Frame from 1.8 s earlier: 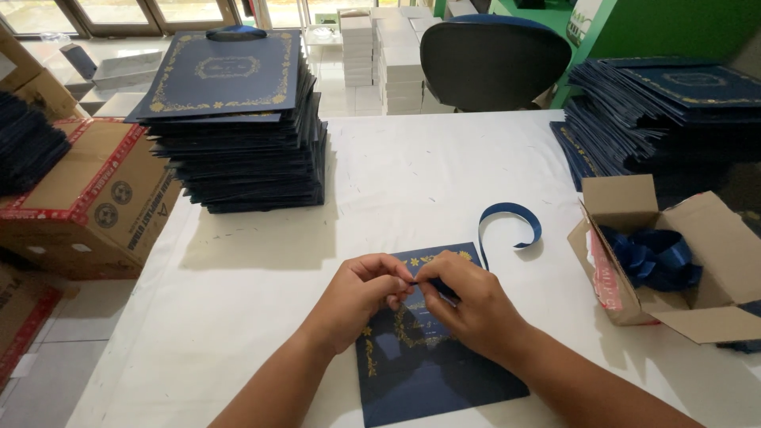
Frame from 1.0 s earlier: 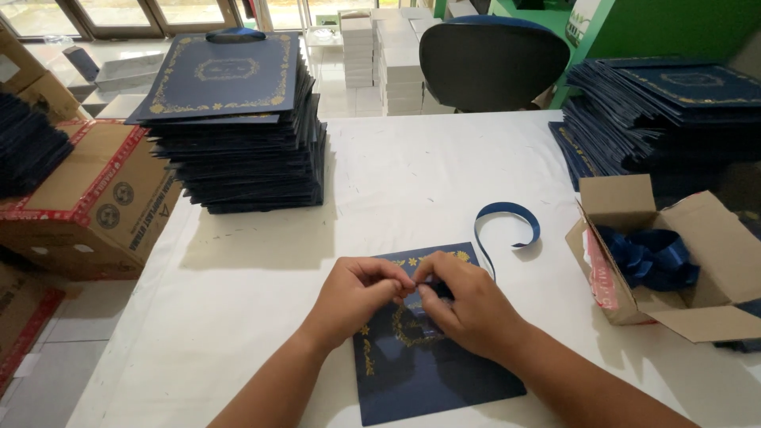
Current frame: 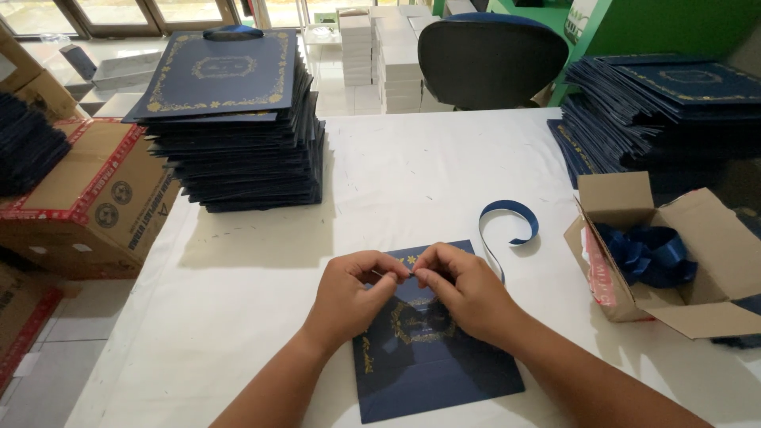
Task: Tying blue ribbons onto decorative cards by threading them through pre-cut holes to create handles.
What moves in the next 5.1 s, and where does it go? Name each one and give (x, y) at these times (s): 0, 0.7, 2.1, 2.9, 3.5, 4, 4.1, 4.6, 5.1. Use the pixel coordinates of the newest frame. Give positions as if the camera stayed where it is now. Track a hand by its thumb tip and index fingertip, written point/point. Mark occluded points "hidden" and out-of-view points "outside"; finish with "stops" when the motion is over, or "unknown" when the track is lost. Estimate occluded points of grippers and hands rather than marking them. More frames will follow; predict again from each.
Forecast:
navy card with gold floral border: (423, 321) (423, 321) (400, 370) (405, 403) (410, 403) stops
blue satin ribbon strip: (484, 239) (486, 244) (485, 244) (477, 249) stops
left hand: (395, 274)/(408, 269) (402, 272)/(407, 278) (389, 288)/(374, 297) (390, 313)/(400, 309) (398, 311)/(404, 315) (399, 311)/(407, 313) stops
right hand: (421, 271)/(415, 275) (416, 279)/(410, 276) (417, 287)/(420, 287) (416, 316)/(420, 318) (412, 315)/(415, 319) (413, 309)/(413, 316) (413, 309)/(413, 316) (416, 311)/(421, 316) (418, 320)/(422, 321)

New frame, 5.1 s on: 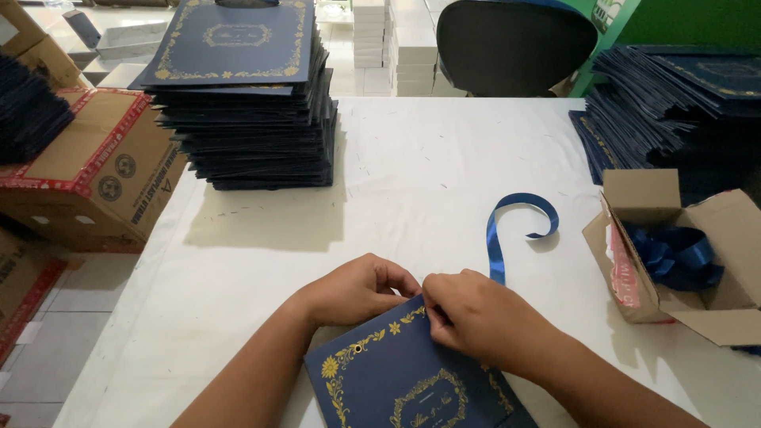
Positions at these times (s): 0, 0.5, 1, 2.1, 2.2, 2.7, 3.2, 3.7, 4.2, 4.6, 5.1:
left hand: (417, 307)/(427, 310) (418, 307)/(425, 314) (417, 306)/(428, 311) (419, 305)/(429, 310) (419, 306)/(430, 310) (417, 306)/(425, 317) (416, 305)/(425, 316) (415, 307)/(424, 315) (415, 312)/(418, 328) (415, 314)/(422, 323) (416, 306)/(423, 317)

